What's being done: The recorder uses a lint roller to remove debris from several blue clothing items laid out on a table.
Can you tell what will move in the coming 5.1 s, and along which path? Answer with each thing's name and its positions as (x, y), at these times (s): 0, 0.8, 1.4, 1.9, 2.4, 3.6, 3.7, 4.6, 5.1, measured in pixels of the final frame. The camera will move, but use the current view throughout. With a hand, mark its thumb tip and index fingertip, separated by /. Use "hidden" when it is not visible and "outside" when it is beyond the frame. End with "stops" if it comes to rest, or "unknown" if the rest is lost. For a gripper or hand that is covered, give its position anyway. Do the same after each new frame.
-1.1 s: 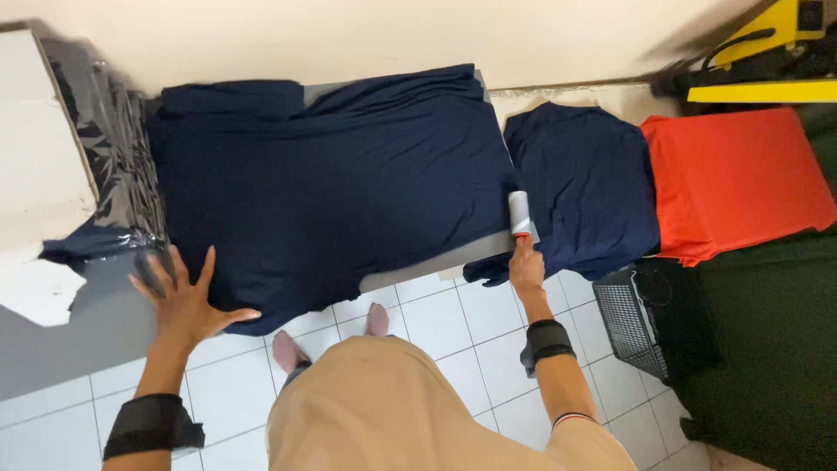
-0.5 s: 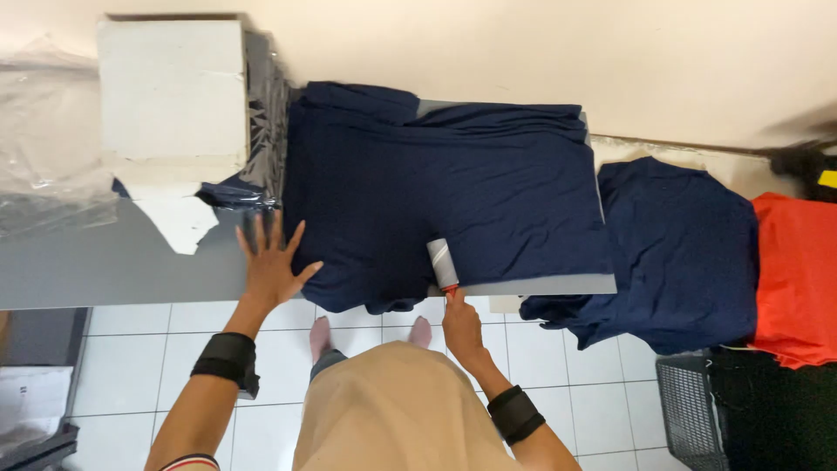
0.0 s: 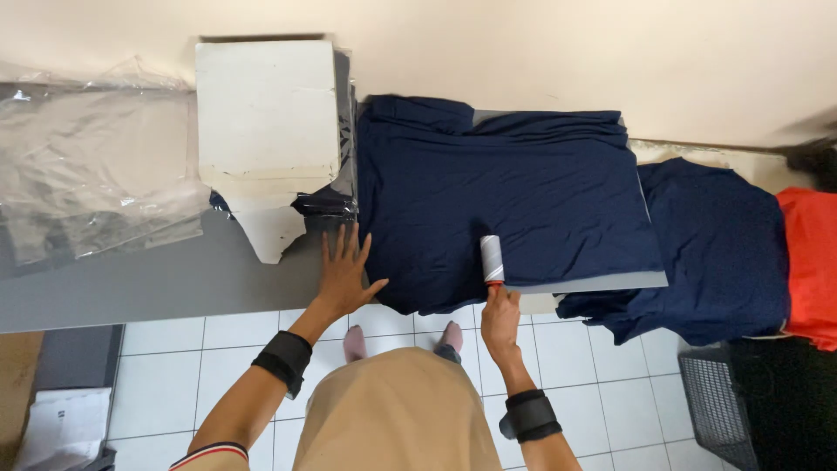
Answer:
white lint roller with red handle: (492, 266) (535, 251) (621, 269) (545, 242) (554, 219) (441, 218) (386, 246) (622, 268) (442, 241)
left hand: (387, 280)/(369, 233) (387, 285)/(372, 234) (372, 287)/(358, 233) (375, 290)/(353, 232) (369, 288)/(345, 235) (382, 291)/(351, 235) (379, 291)/(353, 234) (372, 298)/(355, 232) (372, 294)/(358, 234)
right hand: (488, 289)/(493, 294) (532, 276)/(535, 278) (610, 294)/(613, 296) (554, 263)/(560, 267) (564, 243)/(568, 249) (449, 243)/(456, 246) (402, 272)/(411, 272) (603, 281)/(611, 288) (453, 268)/(462, 272)

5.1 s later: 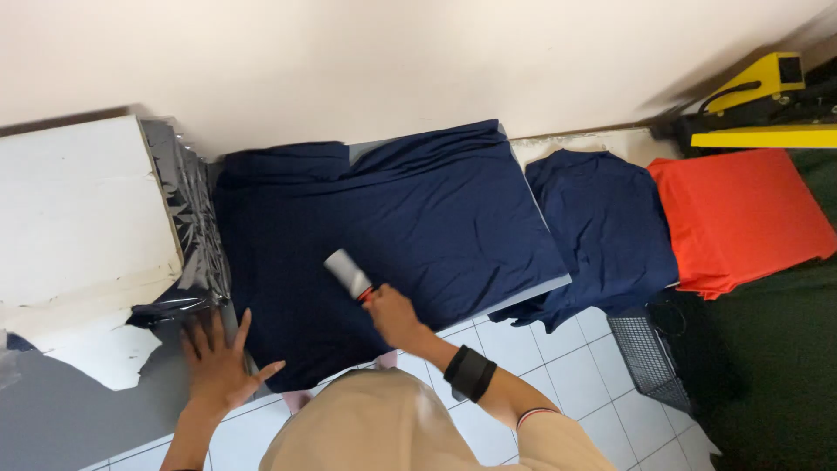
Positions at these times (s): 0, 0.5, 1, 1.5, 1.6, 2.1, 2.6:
white lint roller with red handle: (351, 277) (507, 219) (408, 289) (548, 247) (564, 249) (469, 297) (484, 285)
right hand: (369, 303)/(379, 304) (502, 240)/(505, 248) (434, 314)/(441, 315) (543, 271)/(547, 275) (557, 269)/(562, 275) (490, 322)/(489, 323) (505, 318)/(503, 315)

